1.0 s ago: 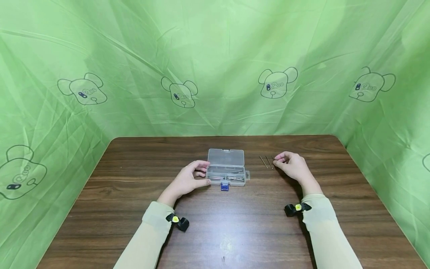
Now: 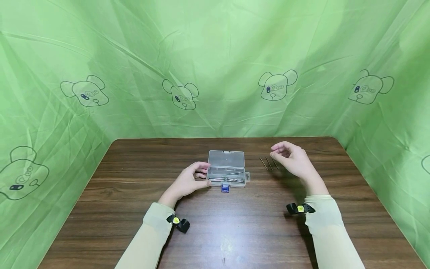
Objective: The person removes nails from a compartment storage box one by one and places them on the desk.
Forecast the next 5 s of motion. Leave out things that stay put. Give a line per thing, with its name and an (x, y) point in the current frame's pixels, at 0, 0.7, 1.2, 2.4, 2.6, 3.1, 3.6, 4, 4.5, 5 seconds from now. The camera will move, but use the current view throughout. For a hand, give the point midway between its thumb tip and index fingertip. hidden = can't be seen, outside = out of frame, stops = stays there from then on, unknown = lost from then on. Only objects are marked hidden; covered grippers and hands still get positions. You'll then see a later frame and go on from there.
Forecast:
right hand: (272, 152) (245, 163) (232, 169) (234, 174) (234, 174) (235, 175) (236, 173) (234, 175) (234, 172) (234, 167)

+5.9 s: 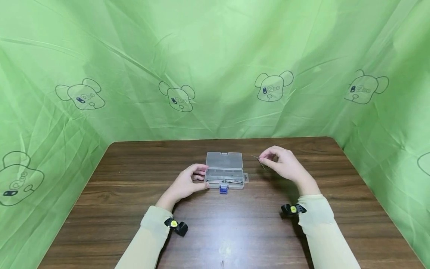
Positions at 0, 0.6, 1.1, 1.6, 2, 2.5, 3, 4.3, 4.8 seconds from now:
thin metal nail: (257, 157) (276, 158) (277, 160) (278, 163) (278, 165) (278, 165) (278, 165) hidden (278, 165)
right hand: (260, 160) (280, 161) (280, 164) (281, 165) (280, 165) (280, 165) (280, 165) (233, 163) (228, 169)

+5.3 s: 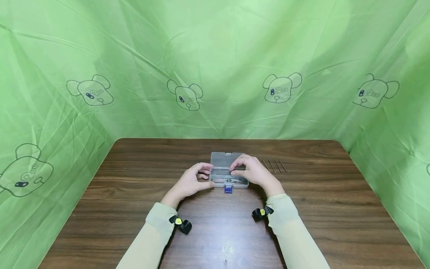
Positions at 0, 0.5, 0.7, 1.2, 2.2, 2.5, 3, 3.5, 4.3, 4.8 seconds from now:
thin metal nail: hidden hidden hidden hidden hidden hidden (230, 170) (230, 167) (235, 161) (251, 155)
right hand: (230, 173) (231, 175) (231, 175) (231, 174) (230, 176) (231, 176) (231, 174) (231, 170) (239, 165) (255, 159)

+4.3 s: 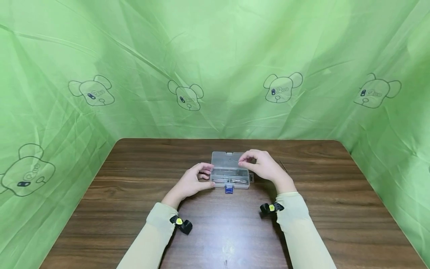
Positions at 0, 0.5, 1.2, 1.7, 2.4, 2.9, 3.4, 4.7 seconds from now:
thin metal nail: (236, 161) (252, 155) (281, 154) (289, 160) (289, 164) (288, 166) (288, 166) hidden
right hand: (239, 165) (255, 159) (285, 158) (292, 163) (291, 167) (292, 168) (291, 167) (269, 157)

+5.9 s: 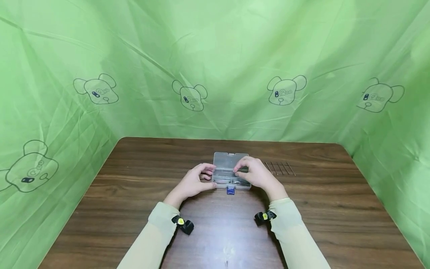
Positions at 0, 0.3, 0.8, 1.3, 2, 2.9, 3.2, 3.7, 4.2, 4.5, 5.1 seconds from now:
thin metal nail: hidden hidden hidden hidden (230, 169) (236, 163) (248, 157) (280, 155) (300, 158) (300, 165) (297, 168)
right hand: (234, 174) (232, 175) (232, 176) (232, 176) (232, 173) (239, 166) (251, 162) (282, 158) (301, 160) (301, 165) (298, 168)

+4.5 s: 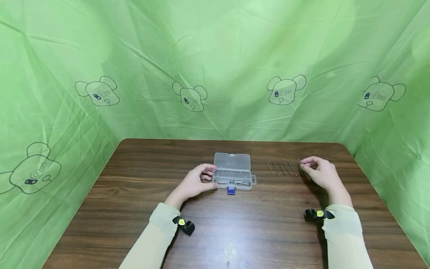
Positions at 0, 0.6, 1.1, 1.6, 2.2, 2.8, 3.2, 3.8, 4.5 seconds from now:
right hand: (302, 165) (299, 168) (298, 168) (298, 168) (298, 167) (297, 164) (289, 161) (265, 163) (239, 166)

